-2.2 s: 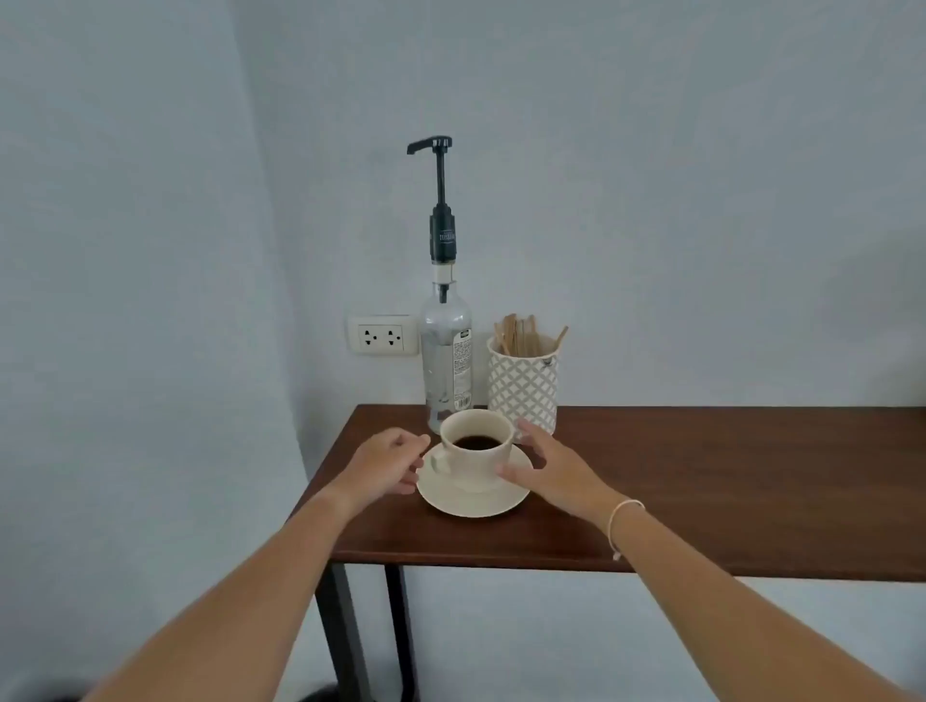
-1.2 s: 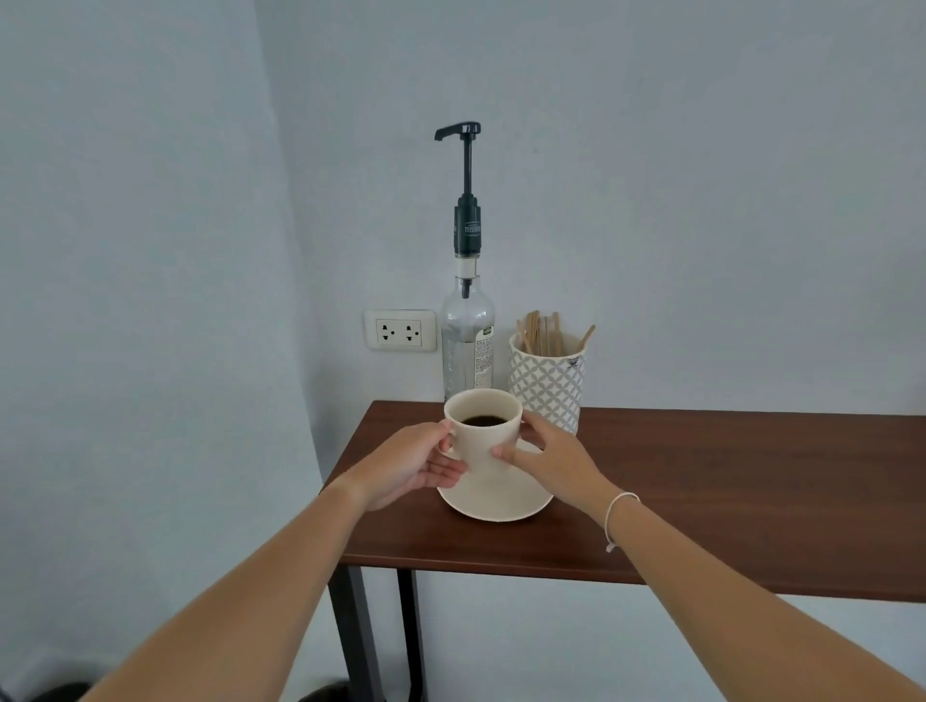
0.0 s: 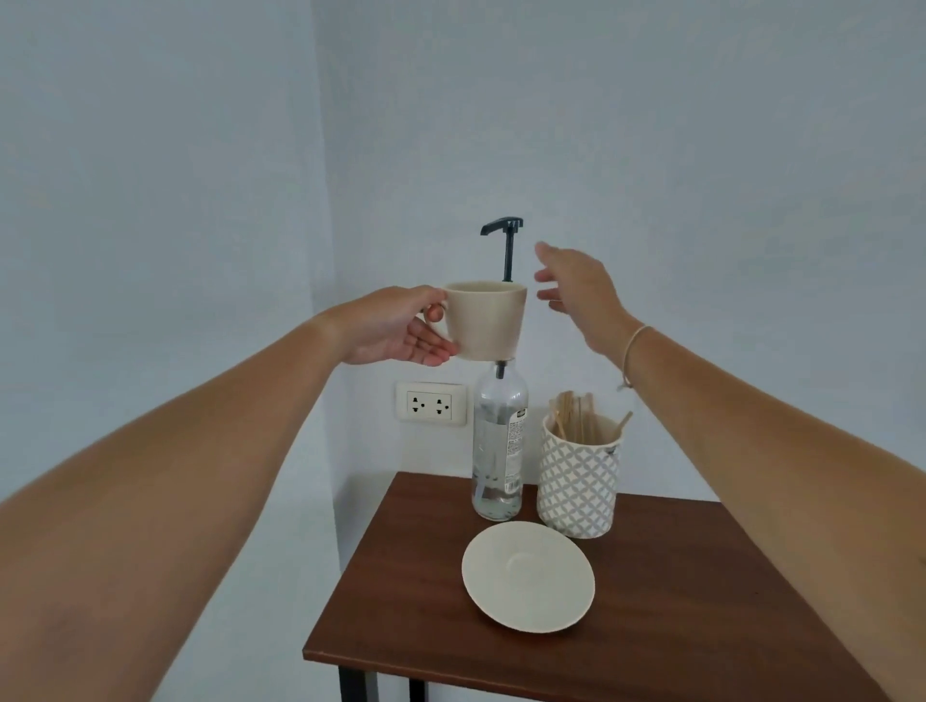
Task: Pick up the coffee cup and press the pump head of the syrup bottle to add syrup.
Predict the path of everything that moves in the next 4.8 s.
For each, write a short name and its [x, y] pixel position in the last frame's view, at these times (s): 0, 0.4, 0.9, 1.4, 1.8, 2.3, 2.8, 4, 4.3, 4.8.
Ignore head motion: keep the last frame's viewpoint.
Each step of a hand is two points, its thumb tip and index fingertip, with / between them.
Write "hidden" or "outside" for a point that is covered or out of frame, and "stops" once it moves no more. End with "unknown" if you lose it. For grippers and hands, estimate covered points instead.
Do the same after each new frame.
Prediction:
cream coffee cup: [485, 320] [471, 296] [466, 286] [467, 289] [467, 296] [467, 298] [463, 278] [465, 306] [466, 300] [472, 281]
black syrup pump head: [503, 224] [498, 225] [492, 229] [492, 237] [489, 246] [488, 248] [491, 228] [483, 260] [486, 247] [487, 229]
left hand: [445, 297]/[430, 319] [433, 272]/[418, 292] [432, 264]/[417, 283] [430, 267]/[416, 287] [431, 275]/[417, 295] [431, 277]/[417, 297] [427, 259]/[413, 277] [430, 286]/[418, 305] [430, 280]/[417, 299] [434, 257]/[421, 277]
right hand: [538, 245]/[530, 275] [493, 204]/[490, 233] [493, 228]/[482, 238] [496, 232]/[490, 236] [496, 242]/[496, 248] [495, 243]/[484, 256] [495, 220]/[492, 231] [498, 249]/[503, 258] [496, 239]/[492, 246] [495, 224]/[488, 238]

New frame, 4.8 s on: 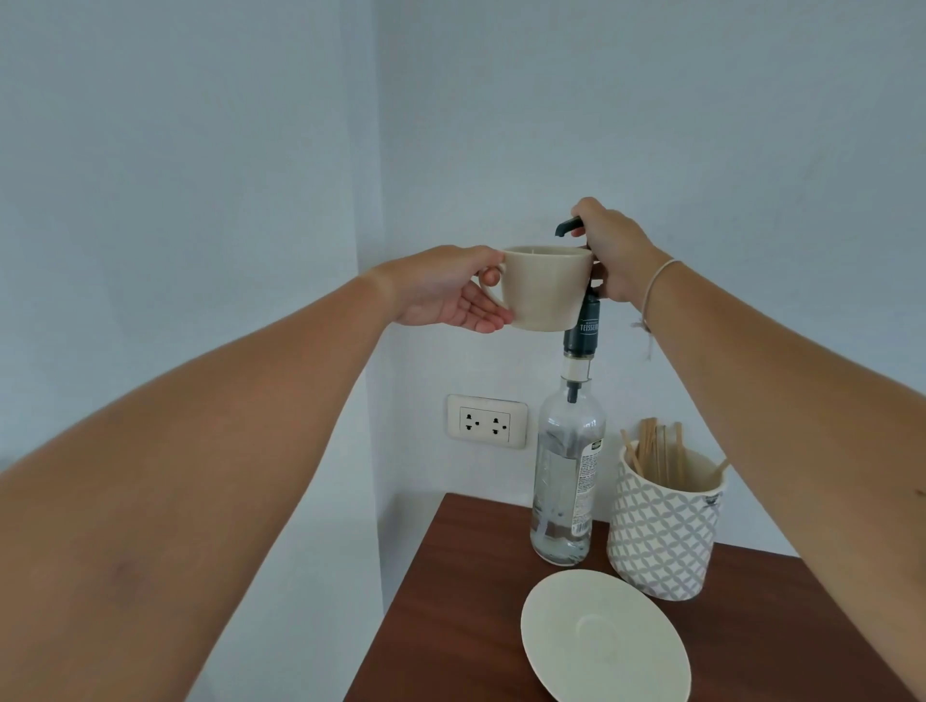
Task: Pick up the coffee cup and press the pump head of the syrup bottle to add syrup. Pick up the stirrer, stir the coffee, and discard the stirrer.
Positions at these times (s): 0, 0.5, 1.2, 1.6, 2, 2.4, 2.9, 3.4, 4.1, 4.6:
cream coffee cup: [547, 288] [544, 290] [539, 311] [539, 316] [538, 314] [549, 308] [568, 336] [576, 394] [619, 604] [615, 630]
black syrup pump head: [573, 224] [568, 231] [564, 255] [563, 257] [567, 232] [580, 215] stops
left hand: [501, 258]/[487, 283] [501, 260]/[484, 285] [497, 284]/[481, 307] [497, 291]/[482, 315] [495, 287]/[480, 313] [503, 282]/[488, 307] [519, 310]/[502, 336] [527, 374]/[509, 404] [563, 566]/[553, 607] [557, 593]/[551, 630]
right hand: [575, 218]/[566, 235] [574, 221]/[575, 232] [575, 244]/[585, 250] [575, 247]/[580, 255] [573, 222]/[567, 235] [582, 196]/[582, 239] [611, 324]/[594, 317] [604, 416]/[596, 381] [644, 647]/[649, 577] [634, 674]/[645, 603]

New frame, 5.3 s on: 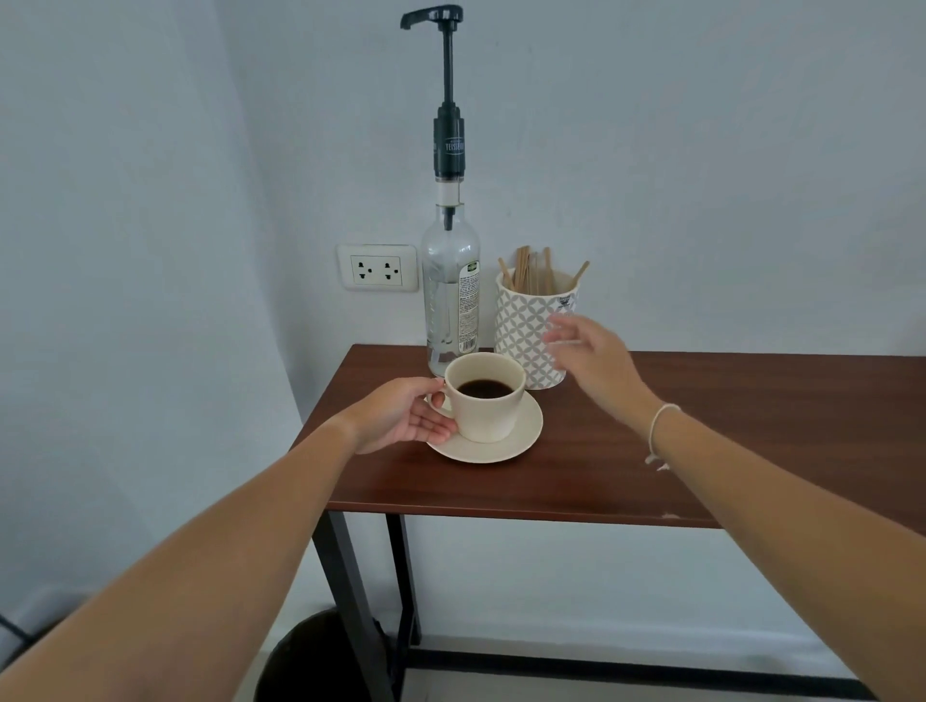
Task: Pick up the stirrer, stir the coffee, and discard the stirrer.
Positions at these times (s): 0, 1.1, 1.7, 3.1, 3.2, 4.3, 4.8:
wooden stirrer: hidden hidden [540, 210] [488, 334] [504, 336] [489, 335] [499, 337]
right hand: [548, 342]/[544, 317] [499, 258]/[509, 266] [565, 129]/[560, 141] [496, 277]/[491, 293] [504, 273]/[502, 290] [492, 268]/[491, 286] [503, 270]/[499, 286]

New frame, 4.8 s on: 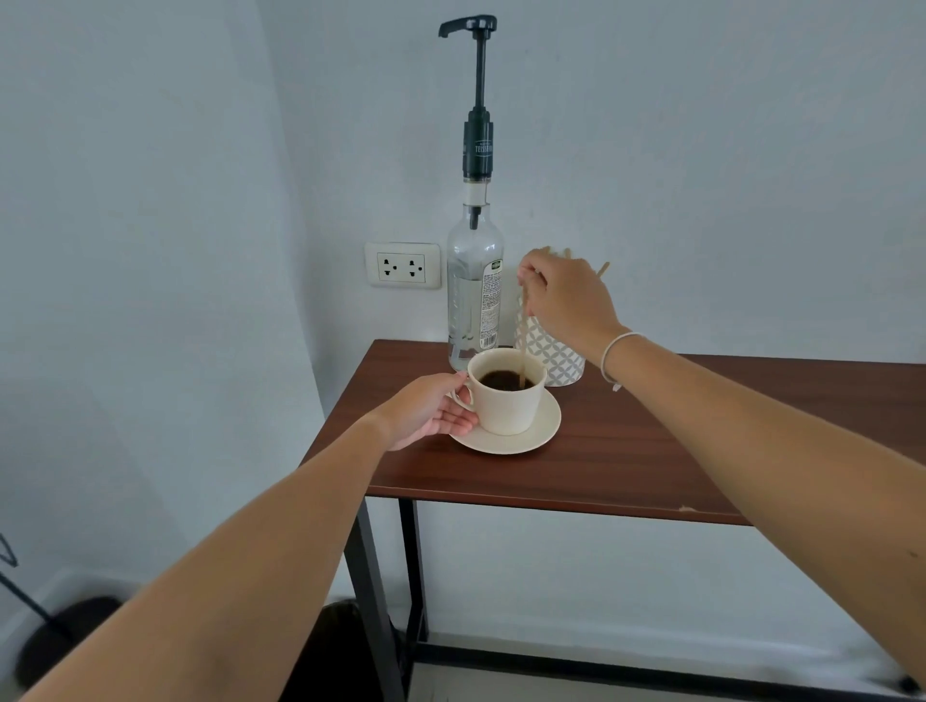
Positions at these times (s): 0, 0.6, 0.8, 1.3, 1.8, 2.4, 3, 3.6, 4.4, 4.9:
wooden stirrer: [522, 331] [522, 334] [496, 330] [497, 329] [499, 325] [510, 329] [534, 291] [355, 294] [222, 442] [252, 488]
left hand: [464, 375]/[470, 404] [464, 377]/[469, 405] [464, 377]/[469, 405] [465, 375]/[468, 404] [465, 374]/[470, 403] [466, 375]/[475, 399] [417, 359]/[426, 375] [247, 328]/[261, 335] [216, 351]/[237, 327] [233, 352]/[256, 325]
right hand: [529, 267]/[523, 283] [527, 270]/[524, 290] [508, 273]/[503, 294] [510, 267]/[507, 291] [517, 253]/[509, 275] [538, 248]/[526, 270] [585, 205]/[570, 230] [433, 219]/[416, 237] [278, 376]/[286, 394] [281, 434]/[286, 453]

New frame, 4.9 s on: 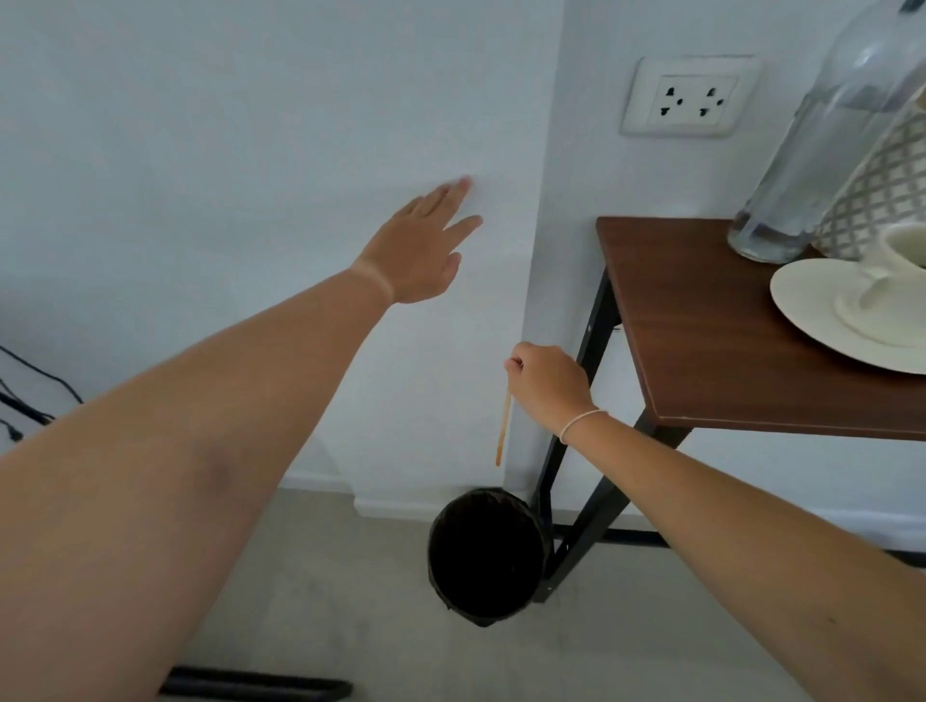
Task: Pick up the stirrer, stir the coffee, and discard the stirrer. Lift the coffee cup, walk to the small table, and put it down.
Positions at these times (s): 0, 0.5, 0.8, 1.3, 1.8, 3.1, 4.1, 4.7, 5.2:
cream saucer: [862, 317] [862, 317] [862, 317] [862, 317] [862, 317] [862, 317] [862, 317] [823, 323] [829, 320]
wooden stirrer: [506, 417] [500, 473] [498, 482] [499, 484] [481, 517] hidden hidden hidden hidden
left hand: [455, 247]/[473, 207] [446, 272]/[463, 228] [445, 274]/[461, 229] [446, 274]/[461, 228] [446, 273]/[463, 228] [614, 159]/[630, 109] [784, 285]/[747, 289] [811, 339]/[784, 316] [812, 336]/[798, 311]
right hand: [517, 351]/[520, 373] [505, 424]/[510, 438] [501, 436]/[507, 451] [497, 436]/[505, 449] [496, 436]/[505, 449] [751, 130]/[745, 157] [923, 283]/[913, 299] [892, 316]/[883, 304] [901, 314]/[890, 294]

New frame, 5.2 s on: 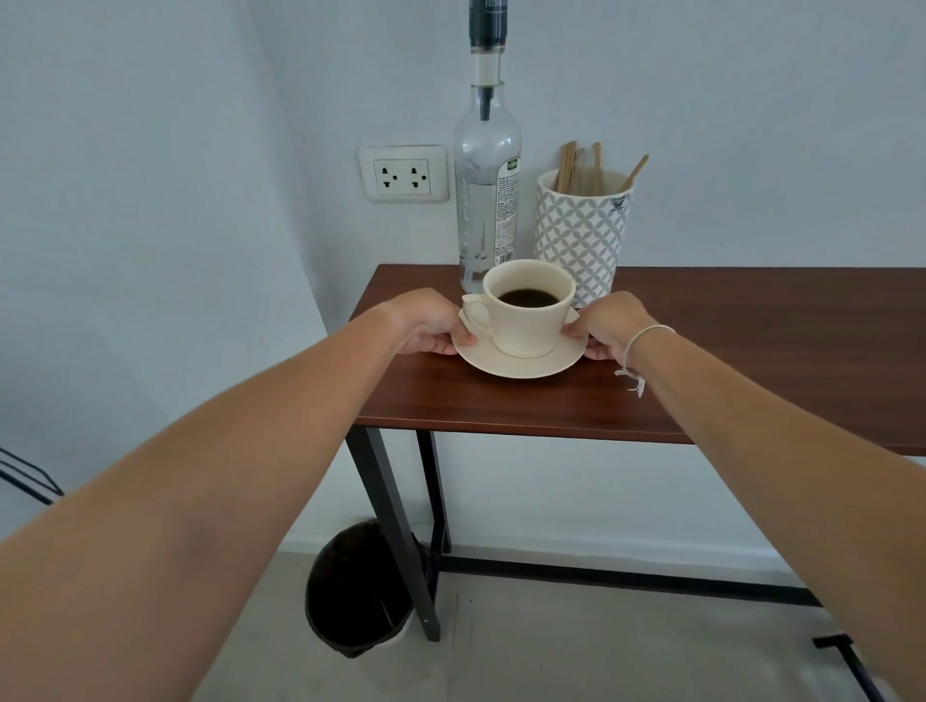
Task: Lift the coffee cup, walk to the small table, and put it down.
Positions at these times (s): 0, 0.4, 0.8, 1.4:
cream coffee cup: [527, 307] [505, 314] [397, 341] outside
cream saucer: [519, 339] [500, 344] [409, 362] outside
left hand: [472, 350]/[483, 331] [453, 352]/[461, 330] [345, 388]/[358, 363] outside
right hand: [558, 332]/[566, 317] [540, 337]/[545, 320] [447, 357]/[451, 338] outside

